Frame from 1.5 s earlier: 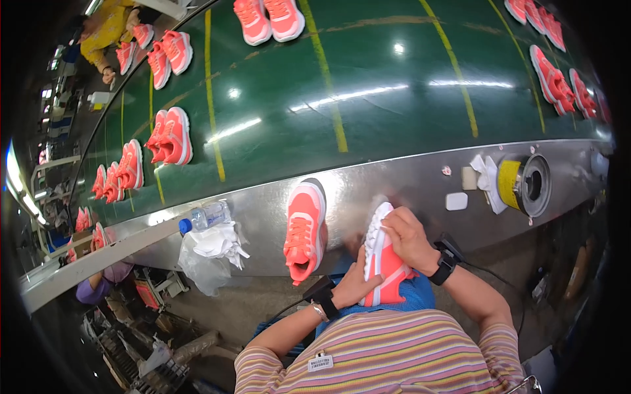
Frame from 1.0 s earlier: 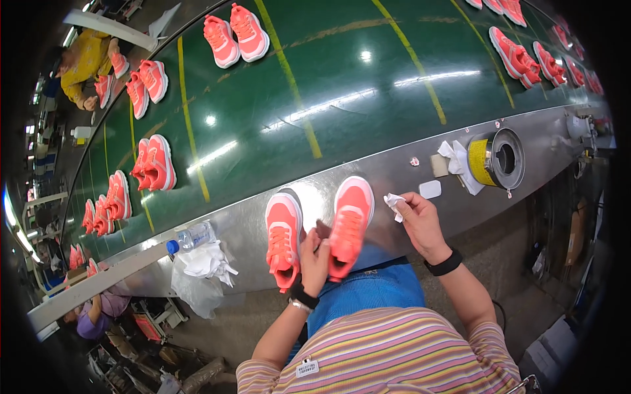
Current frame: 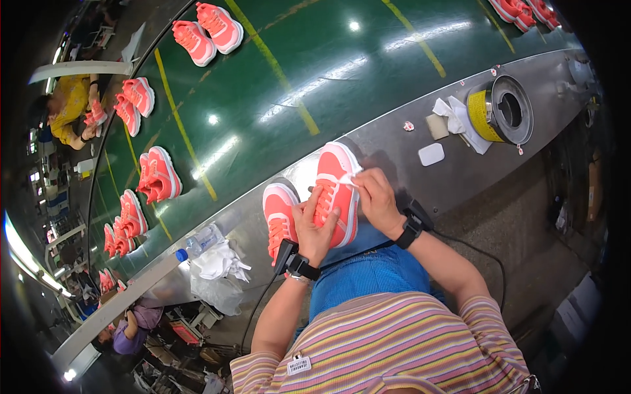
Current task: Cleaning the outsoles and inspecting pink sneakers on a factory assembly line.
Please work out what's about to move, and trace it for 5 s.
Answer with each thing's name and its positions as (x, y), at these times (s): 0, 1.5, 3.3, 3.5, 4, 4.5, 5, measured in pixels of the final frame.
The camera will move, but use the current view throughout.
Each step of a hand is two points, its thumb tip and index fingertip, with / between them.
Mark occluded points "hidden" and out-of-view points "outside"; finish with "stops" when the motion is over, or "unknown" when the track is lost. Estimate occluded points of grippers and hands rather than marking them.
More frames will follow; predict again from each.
pink sneaker with white sole: (336, 194) (343, 182) (343, 182) (343, 182) (343, 182) (343, 182) (348, 180)
pink sneaker with white sole: (281, 221) (308, 252) (268, 252) (277, 274) (278, 226) (288, 197) (292, 197)
small white wiping cloth: (348, 179) (302, 227) (262, 275) (259, 243) (406, 153) (384, 174) (384, 174)
left hand: (337, 213)/(319, 188) (320, 273)/(322, 262) (304, 272)/(263, 257) (307, 278)/(270, 264) (306, 239)/(269, 222) (319, 210)/(283, 196) (307, 218)/(298, 191)
right hand: (359, 186)/(357, 183) (305, 224)/(302, 223) (275, 270)/(267, 268) (268, 242)/(267, 242) (409, 158)/(403, 151) (349, 247)/(328, 229) (350, 242)/(332, 226)

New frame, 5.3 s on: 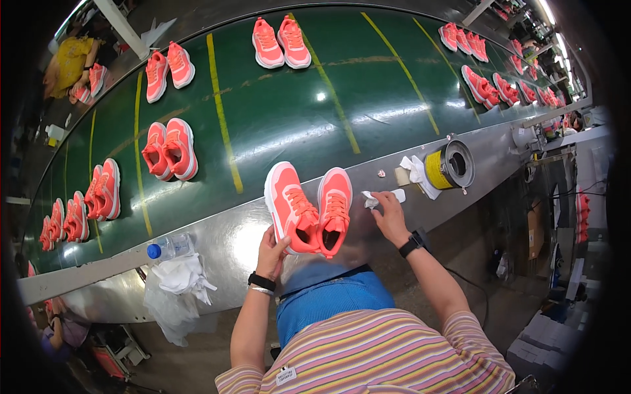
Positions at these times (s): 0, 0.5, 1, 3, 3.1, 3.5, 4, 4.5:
pink sneaker with white sole: (292, 208) (272, 222) (246, 248) (246, 248) (246, 248) (246, 248) (246, 248) (227, 252)
small white wiping cloth: (372, 199) (369, 212) (297, 268) (225, 266) (223, 266) (217, 267) (257, 244) (257, 254)
clear plastic bottle with blue cap: (172, 247) (172, 247) (172, 247) (175, 277) (173, 278) (161, 279) (157, 258) (142, 268)
left hand: (288, 238)/(278, 222) (275, 260)/(240, 237) (227, 281)/(191, 273) (199, 286)/(188, 255) (194, 287)/(188, 257) (184, 289)/(184, 262) (172, 260)/(150, 250) (248, 278)/(206, 255)
right hand: (375, 209)/(373, 198) (371, 212)/(366, 208) (304, 267)/(299, 262) (225, 261)/(221, 258) (222, 260)/(220, 258) (214, 262)/(213, 261) (261, 241)/(258, 237) (262, 247)/(260, 242)

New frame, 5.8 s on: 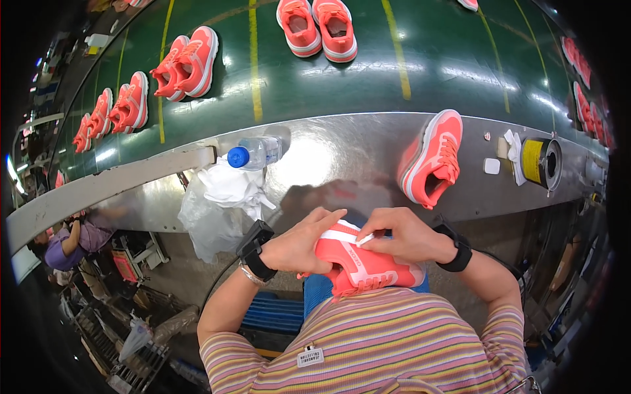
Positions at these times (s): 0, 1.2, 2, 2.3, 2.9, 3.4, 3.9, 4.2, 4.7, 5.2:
pink sneaker with white sole: (363, 262) (353, 271) (352, 287) (350, 288) (338, 289) (334, 269) (339, 255) (334, 255) (330, 257) (329, 260)
small white wiping cloth: (364, 239) (355, 242) (344, 253) (345, 257) (353, 270) (356, 255) (354, 235) (335, 220) (325, 216) (310, 212)
left hand: (330, 267)/(346, 209) (317, 270)/(349, 215) (318, 283)/(350, 233) (313, 285)/(345, 233) (307, 291)/(334, 236) (311, 267)/(302, 227) (310, 224)/(315, 212) (308, 227)/(313, 213) (307, 229)/(313, 214) (304, 231)/(311, 219)
right hand: (369, 244)/(363, 236) (352, 252)/(356, 242) (344, 263)/(350, 253) (345, 269)/(351, 257) (351, 276)/(359, 265) (350, 261)/(355, 254) (351, 237)/(354, 235) (332, 225)/(337, 222) (326, 224)/(333, 221) (310, 213)/(312, 207)

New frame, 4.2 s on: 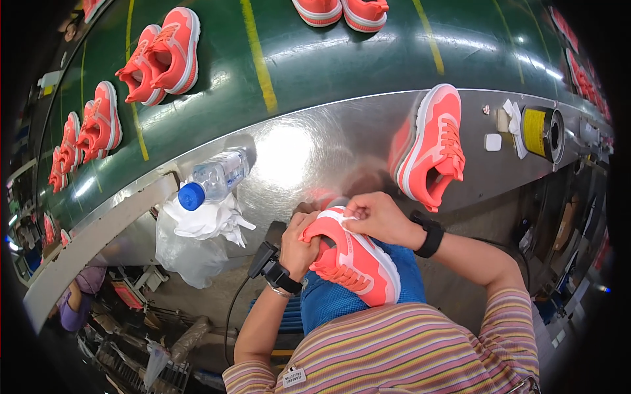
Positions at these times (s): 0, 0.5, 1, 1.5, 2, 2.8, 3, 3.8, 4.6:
pink sneaker with white sole: (353, 256) (349, 259) (350, 263) (344, 259) (349, 259) (351, 259) (351, 258) (330, 253) (349, 149)
small white wiping cloth: (348, 218) (337, 215) (320, 212) (367, 253) (367, 241) (371, 240) (364, 233) (392, 249) (476, 157)
left hand: (317, 229)/(320, 212) (317, 231)/(321, 213) (314, 234)/(320, 220) (312, 233)/(317, 216) (314, 232)/(317, 214) (315, 233)/(318, 214) (315, 231)/(318, 214) (292, 235)/(283, 213) (327, 198)/(321, 182)
right hand: (345, 224)/(349, 219) (339, 224)/(345, 219) (319, 215)/(319, 208) (360, 256)/(360, 251) (359, 245)/(363, 240) (362, 247)/(370, 245) (357, 242)/(365, 241) (389, 240)/(391, 240) (463, 162)/(471, 149)

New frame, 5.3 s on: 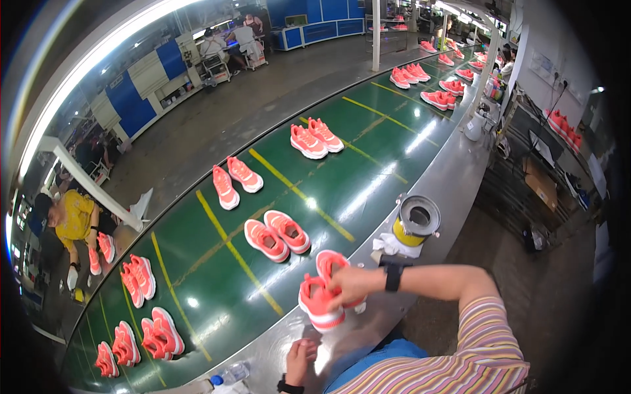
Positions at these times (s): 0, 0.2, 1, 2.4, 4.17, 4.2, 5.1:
pink sneaker with white sole: (338, 274) (363, 184) (397, 134) (404, 141) stops
pink sneaker with white sole: (319, 301) (338, 194) (381, 139) (392, 150) stops
small white wiping cloth: (353, 302) (353, 302) (353, 302) (418, 222) (322, 309) (323, 311) (335, 318)
pink sneaker with white sole: (288, 231) (288, 231) (285, 244) (308, 338) (321, 324) stops
pink sneaker with white sole: (266, 240) (266, 240) (261, 255) (274, 351) stops
left hand: (304, 340)/(309, 340) (295, 314)/(291, 309) (298, 275)/(286, 268) (312, 349)/(284, 336) (336, 341)/(310, 324) (336, 341)/(310, 324) (330, 346)/(306, 327)
right hand: (333, 309)/(339, 295) (356, 204)/(360, 199) (399, 157)/(395, 145) (419, 223)/(418, 222) (333, 312)/(330, 312) (333, 313)/(330, 313) (333, 321)/(335, 320)

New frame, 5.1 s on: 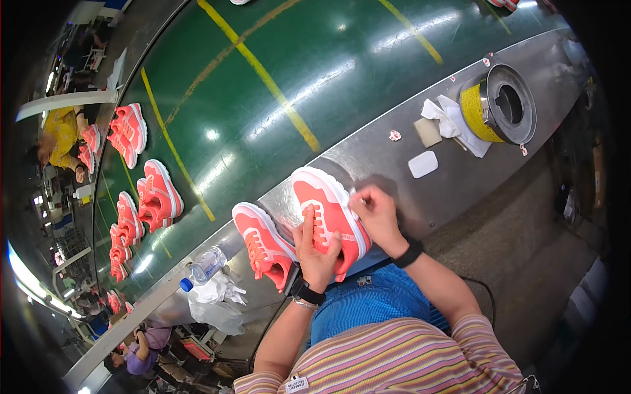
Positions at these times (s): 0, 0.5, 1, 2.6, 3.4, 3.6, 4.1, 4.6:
small white wiping cloth: (353, 200) (346, 195) (355, 206) (341, 199) (351, 200) (346, 188) (348, 199) (346, 196)
left hand: (337, 237)/(310, 206) (335, 236)/(309, 207) (337, 233)/(313, 204) (336, 223)/(315, 189) stops
right hand: (349, 199)/(352, 198) (347, 199)/(351, 200) (355, 204)/(357, 202) (343, 195)/(345, 197) (344, 196)/(348, 193) (340, 186)/(345, 184) (340, 190)/(344, 190) (340, 191)/(343, 190)

